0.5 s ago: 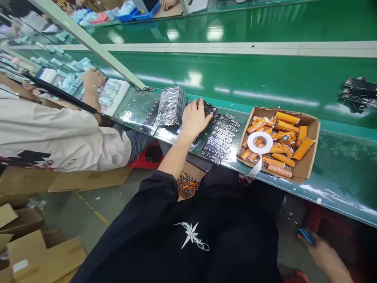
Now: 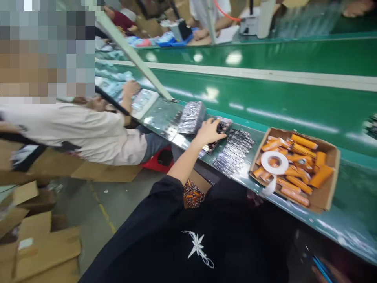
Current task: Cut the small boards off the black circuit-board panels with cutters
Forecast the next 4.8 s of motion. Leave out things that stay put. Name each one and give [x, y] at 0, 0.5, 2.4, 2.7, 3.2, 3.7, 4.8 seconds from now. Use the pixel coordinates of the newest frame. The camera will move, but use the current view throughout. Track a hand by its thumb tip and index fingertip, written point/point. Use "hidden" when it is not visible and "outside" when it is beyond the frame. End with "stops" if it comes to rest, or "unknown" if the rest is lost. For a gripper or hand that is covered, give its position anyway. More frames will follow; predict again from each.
blue-handled cutters: [311, 269] [295, 248] [283, 245] [280, 229] [280, 226] [287, 230] [301, 241]
black circuit-board panel: [218, 134] [257, 177] [282, 181] [266, 168] [266, 174] [270, 183] [276, 208]
left hand: [224, 135]/[219, 121] [237, 158]/[248, 165] [272, 205]/[268, 185] [262, 199]/[254, 178] [268, 204]/[261, 188] [272, 213]/[266, 203] [270, 227]/[273, 212]

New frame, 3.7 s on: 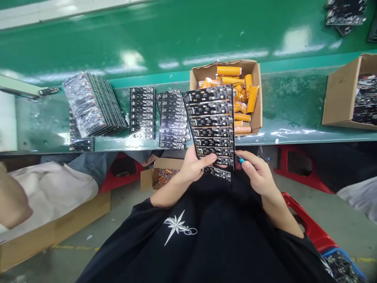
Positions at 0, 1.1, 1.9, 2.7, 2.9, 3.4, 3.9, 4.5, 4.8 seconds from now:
blue-handled cutters: [240, 160] [251, 161] [247, 159] [249, 160] [252, 161] [269, 167] [276, 170] [271, 178] [261, 168]
black circuit-board panel: [213, 130] [227, 149] [222, 159] [227, 169] [227, 175] [168, 126] [160, 119] stops
black circuit-board panel: [142, 112] [142, 112] [142, 112] [142, 112] [142, 112] [142, 112] [148, 109] [98, 130] [216, 141]
left hand: [221, 156]/[219, 149] [221, 170]/[227, 152] [221, 149]/[220, 145] [218, 147]/[218, 149] [225, 151]/[220, 154] [165, 97]/[157, 94] [149, 105]/[134, 92] [106, 120]/[109, 108] [222, 165]/[231, 129]
right hand: [242, 162]/[231, 155] [256, 161]/[241, 170] [251, 159]/[234, 155] [253, 161]/[237, 156] [256, 160]/[236, 163] unknown

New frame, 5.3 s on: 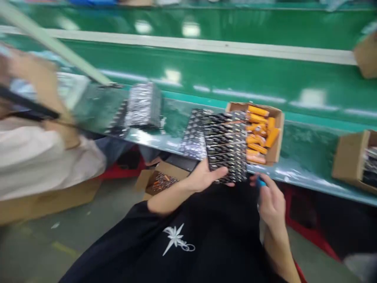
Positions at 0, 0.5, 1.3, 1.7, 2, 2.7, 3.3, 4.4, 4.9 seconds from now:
blue-handled cutters: [260, 182] [251, 186] [252, 188] [251, 189] [254, 193] [260, 191] [259, 190] [263, 192] [263, 197]
black circuit-board panel: [226, 147] [220, 143] [226, 148] [229, 151] [232, 161] [240, 160] [236, 182] [237, 183] [234, 202]
left hand: [234, 171]/[234, 163] [235, 175]/[228, 172] [238, 180]/[233, 175] [238, 182]/[236, 177] [237, 191]/[239, 190] [234, 189]/[241, 176] [241, 174]/[238, 170] [239, 182]/[239, 172] [245, 177]/[237, 178]
right hand: [264, 190]/[255, 178] [252, 190]/[246, 178] [255, 190]/[244, 183] [256, 190]/[242, 186] [261, 193]/[245, 204] [267, 191]/[254, 202] [269, 191]/[254, 203] [273, 192]/[255, 200] [272, 193]/[250, 196]

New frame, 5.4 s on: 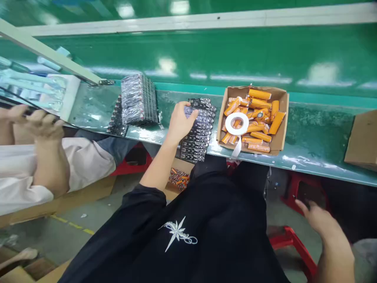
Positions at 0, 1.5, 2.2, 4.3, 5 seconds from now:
blue-handled cutters: hidden [313, 131] [313, 131] [313, 131] [302, 141]
stack of trimmed circuit-board panels: [199, 131] outside outside hidden hidden
black circuit-board panel: [117, 118] hidden hidden [76, 90] [190, 138]
left hand: [196, 110]/[188, 104] [296, 219]/[305, 196] [231, 175]/[227, 168] [82, 95]/[77, 95] [182, 132]/[183, 132]

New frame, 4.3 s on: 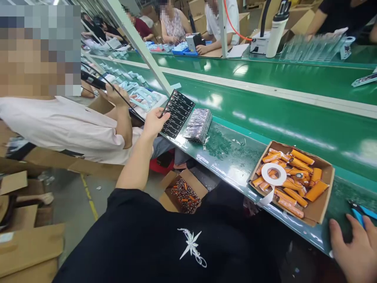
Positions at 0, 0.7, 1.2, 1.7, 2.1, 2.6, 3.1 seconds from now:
blue-handled cutters: [359, 212] [342, 223] [329, 259] [328, 274] [307, 242] [289, 237] [289, 254]
black circuit-board panel: [176, 114] [228, 170] [239, 215] [292, 225] [274, 179] [267, 174] [280, 196]
left hand: [171, 114]/[168, 113] [222, 161]/[222, 161] [237, 197]/[234, 185] unknown
right hand: [328, 221]/[352, 209] [334, 224]/[344, 210] [349, 279]/[321, 242] [298, 263]/[296, 243] [309, 253]/[299, 228] [291, 244]/[283, 221] [301, 256]/[275, 259]

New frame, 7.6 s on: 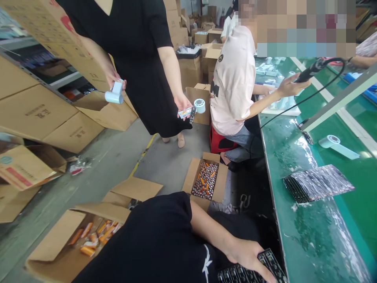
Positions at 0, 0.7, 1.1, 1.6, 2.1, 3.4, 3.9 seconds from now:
black circuit-board panel: [253, 272] [245, 261] outside outside outside outside outside
left hand: outside/[270, 282] [268, 282]/[266, 271] outside/[276, 279] outside outside outside [298, 237]/[294, 233]

